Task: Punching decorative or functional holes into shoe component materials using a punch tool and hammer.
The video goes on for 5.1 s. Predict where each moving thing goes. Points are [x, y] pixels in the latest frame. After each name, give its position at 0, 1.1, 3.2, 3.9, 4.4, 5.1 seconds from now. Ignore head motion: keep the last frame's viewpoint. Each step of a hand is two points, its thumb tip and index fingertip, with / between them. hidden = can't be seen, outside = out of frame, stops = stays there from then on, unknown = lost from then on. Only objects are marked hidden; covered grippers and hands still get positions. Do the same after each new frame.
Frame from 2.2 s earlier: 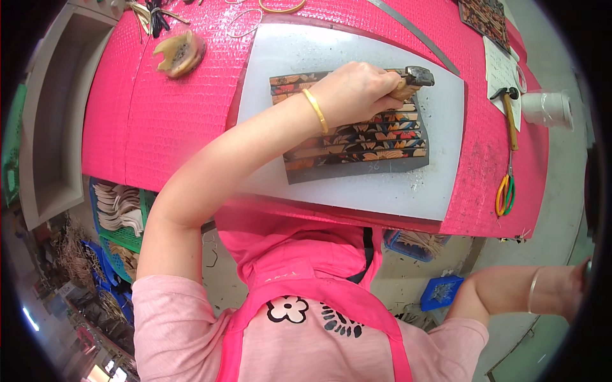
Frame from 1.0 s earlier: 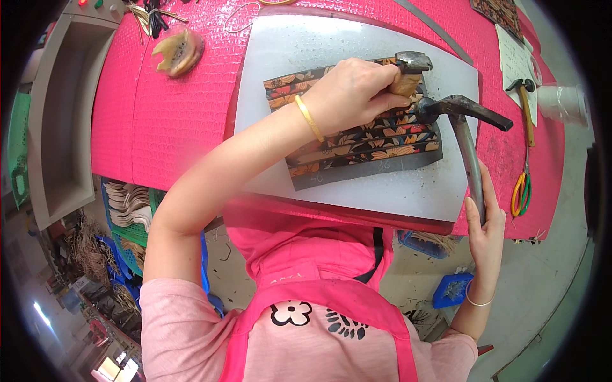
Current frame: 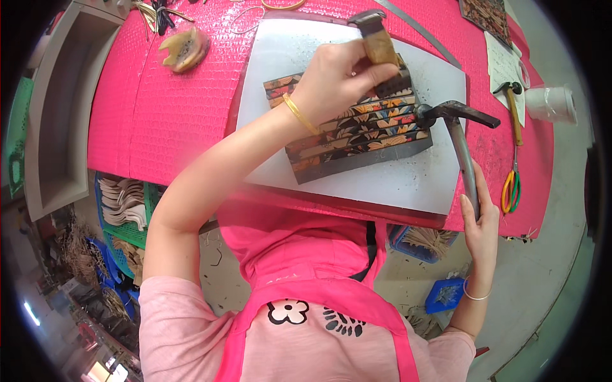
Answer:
multi-prong punch with tape-wrapped handle: [381, 51] [408, 91] [389, 67] [402, 98] [413, 110] [399, 104]
left hand: [391, 75]/[385, 58] [401, 109]/[384, 97] [400, 100]/[392, 87] [400, 120]/[384, 106] [404, 130]/[390, 119] [402, 126]/[390, 111]

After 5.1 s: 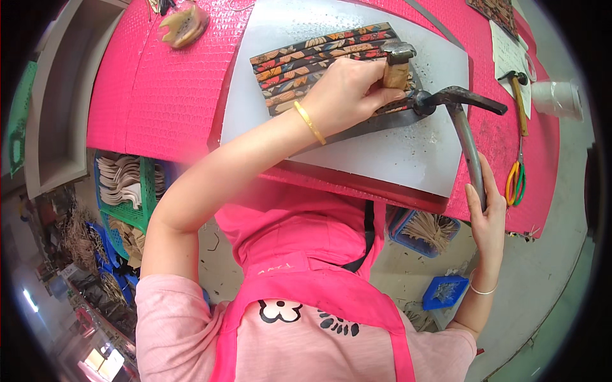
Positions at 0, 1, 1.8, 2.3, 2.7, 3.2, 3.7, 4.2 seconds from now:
multi-prong punch with tape-wrapped handle: [396, 74] [414, 88] [169, 166] [177, 237] [188, 249] [229, 242] [186, 111] [141, 150]
black hammer with gray metal handle: [464, 132] [532, 146] [498, 161] [503, 164] stops
sheet of floral patterned strips: [335, 88] [335, 88] [335, 88] [344, 65] outside [490, 0] stops
yellowish lump of wax: [184, 27] [184, 27] [184, 27] [184, 27] [184, 27] [184, 27] [180, 29] outside
left hand: [400, 96]/[387, 81] [407, 109]/[392, 97] [177, 163]/[186, 157] [173, 239]/[178, 232] [182, 253]/[189, 246] [241, 250]/[246, 239] [188, 117]/[201, 113] [142, 148]/[151, 149]
right hand: [471, 187]/[481, 157] [523, 217]/[538, 180] [497, 175]/[501, 157] [375, 35]/[377, 23] [503, 7]/[506, 12] outside [201, 10]/[206, 9] outside

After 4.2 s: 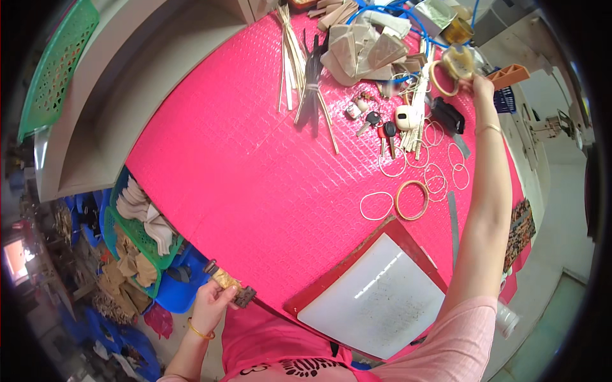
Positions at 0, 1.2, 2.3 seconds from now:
multi-prong punch with tape-wrapped handle: [228, 282] [272, 310] [230, 323]
yellowish lump of wax: [459, 63] hidden [444, 75]
white plastic cutting board: [376, 300] [335, 304] [291, 294]
left hand: [233, 287]/[237, 284] [279, 317]/[277, 310] [231, 329]/[238, 323]
right hand: [472, 73]/[465, 73] [394, 328]/[393, 325] [375, 307]/[391, 288]

